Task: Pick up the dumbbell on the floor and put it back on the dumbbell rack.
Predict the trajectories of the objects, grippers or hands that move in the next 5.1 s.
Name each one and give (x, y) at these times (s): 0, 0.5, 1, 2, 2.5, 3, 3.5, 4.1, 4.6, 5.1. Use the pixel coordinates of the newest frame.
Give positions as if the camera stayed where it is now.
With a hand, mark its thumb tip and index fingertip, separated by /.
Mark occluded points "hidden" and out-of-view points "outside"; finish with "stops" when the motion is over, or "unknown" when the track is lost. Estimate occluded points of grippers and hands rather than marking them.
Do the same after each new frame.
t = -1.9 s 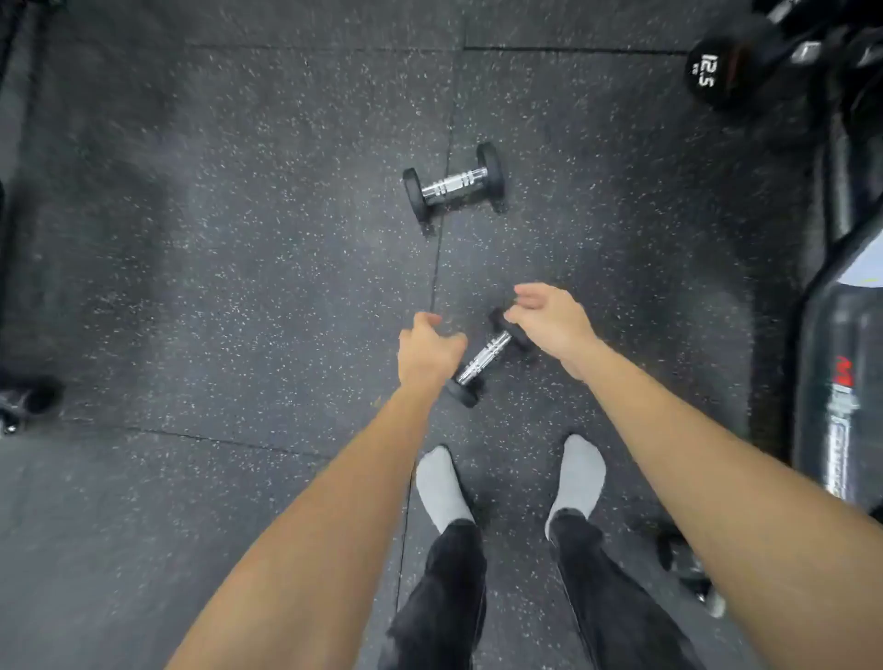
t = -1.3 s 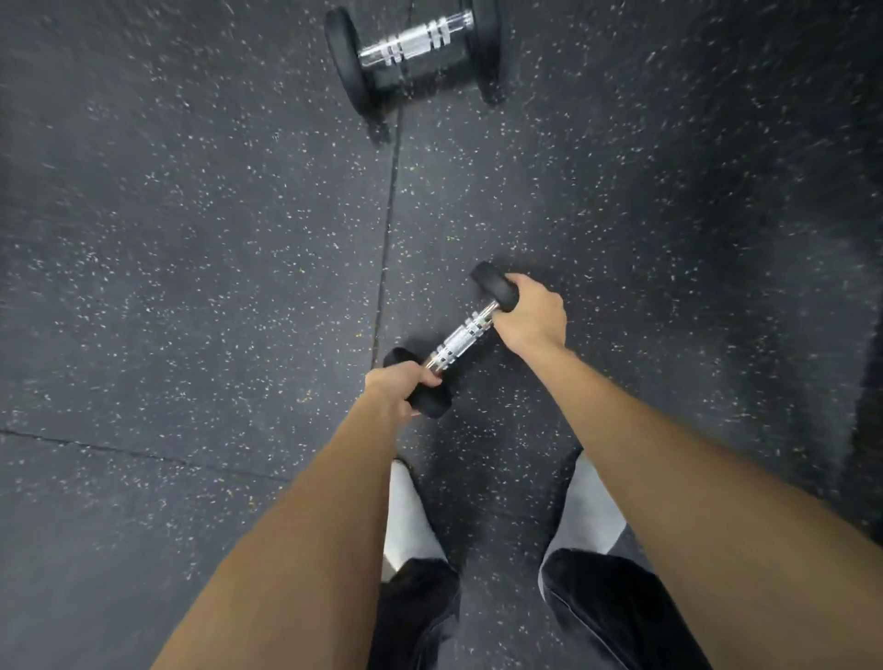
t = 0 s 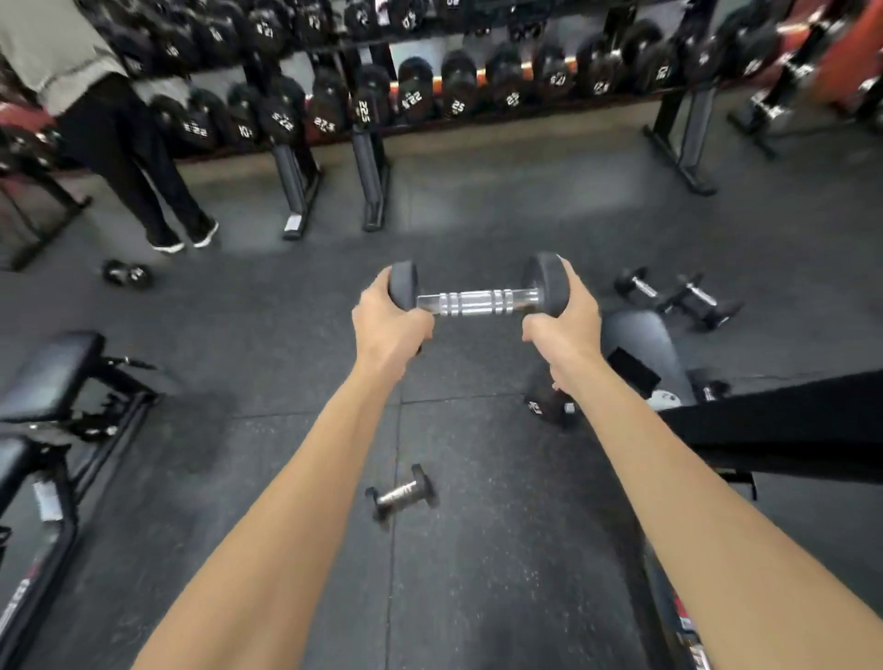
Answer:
small black dumbbell with chrome handle: (477, 300) (477, 4) outside outside outside outside outside outside outside hidden
left hand: (425, 324)/(422, 279) (432, 42)/outside outside outside outside outside outside outside outside outside
right hand: (531, 332)/(549, 256) (530, 59)/outside outside outside outside outside outside outside outside outside

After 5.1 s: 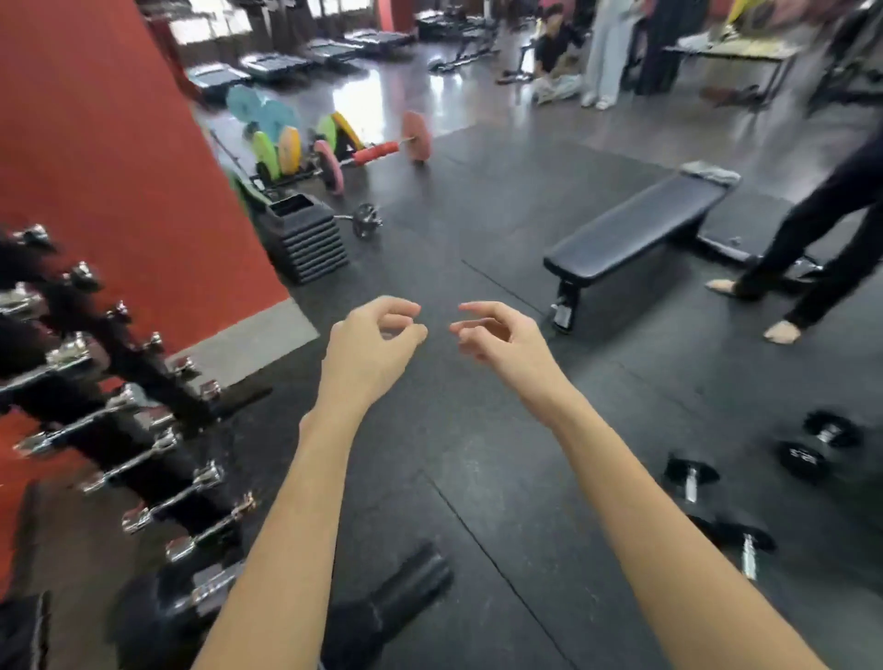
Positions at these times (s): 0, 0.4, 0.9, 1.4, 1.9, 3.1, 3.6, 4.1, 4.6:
left hand: (423, 328)/(424, 312) outside outside outside outside outside outside outside outside
right hand: (467, 337)/(455, 315) outside outside unknown

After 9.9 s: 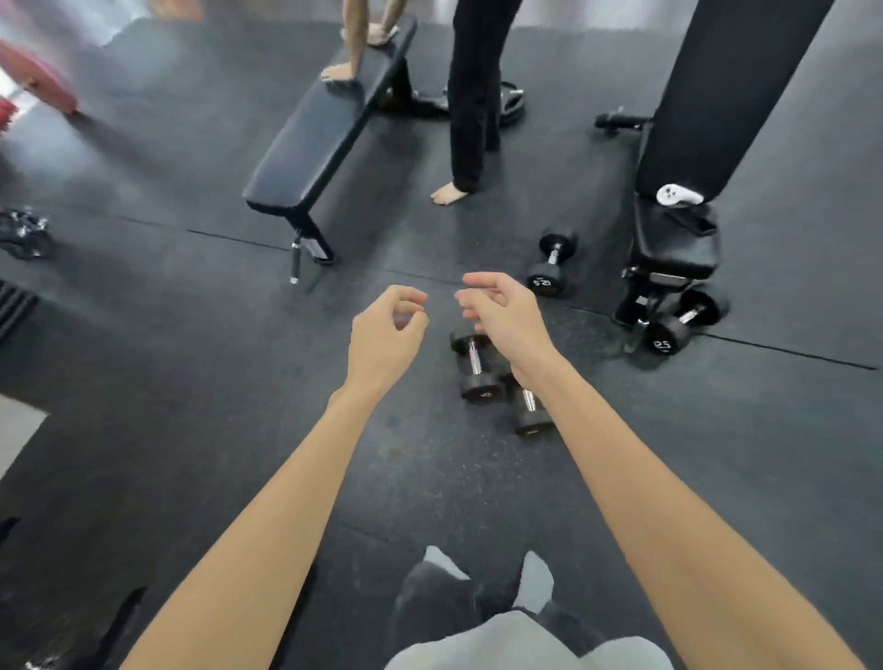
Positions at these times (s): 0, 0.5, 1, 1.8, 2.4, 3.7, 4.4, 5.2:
black 10 kg dumbbell: (476, 365) (476, 365) (476, 365) (476, 365) (470, 357) (441, 341) (469, 331) outside
left hand: (420, 318)/(428, 302) (502, 206)/(513, 199) (522, 230)/(531, 231) (483, 374)/(486, 363) (462, 387)/(475, 374) (454, 324)/(449, 330) (489, 312)/(479, 322) outside
right hand: (462, 299)/(462, 283) (532, 207)/(533, 199) (560, 227)/(557, 222) (497, 388)/(496, 388) (484, 397)/(481, 394) (460, 323)/(452, 339) (493, 314)/(479, 332) outside

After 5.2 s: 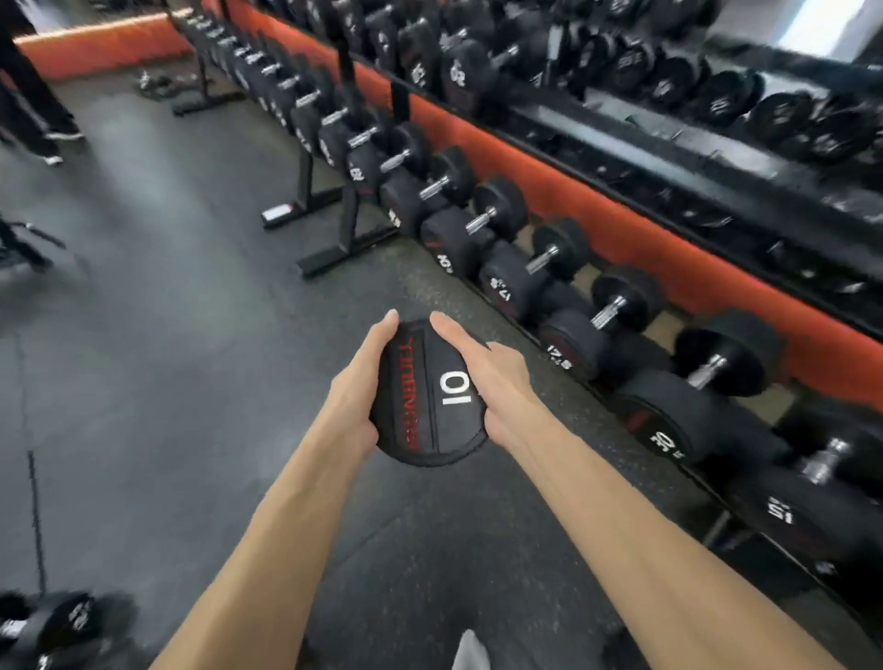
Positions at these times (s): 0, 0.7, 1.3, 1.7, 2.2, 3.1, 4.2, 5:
black 10 kg dumbbell: (430, 391) outside outside outside outside outside hidden hidden
left hand: (409, 311)/(420, 340) outside outside outside outside (850, 229)/(869, 209) outside outside
right hand: (425, 316)/(443, 351) outside outside outside outside (879, 239)/outside outside outside

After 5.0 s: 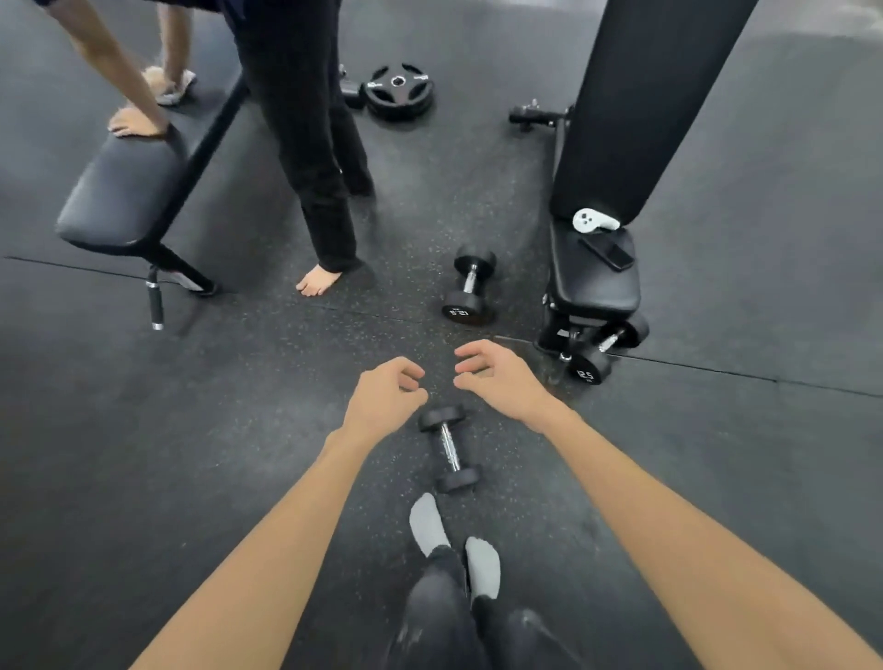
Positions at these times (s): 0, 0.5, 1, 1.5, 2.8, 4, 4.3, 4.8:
black 10 kg dumbbell: (450, 448) (450, 448) (449, 442) (448, 449) (388, 433) hidden hidden hidden
left hand: (422, 395)/(423, 378) (444, 392)/(441, 383) (433, 401)/(424, 410) (433, 416)/(430, 420) (350, 402)/(364, 417) unknown
right hand: (455, 380)/(452, 356) (467, 378)/(465, 372) (456, 399)/(463, 407) (440, 409)/(447, 414) (362, 400)/(383, 399) unknown

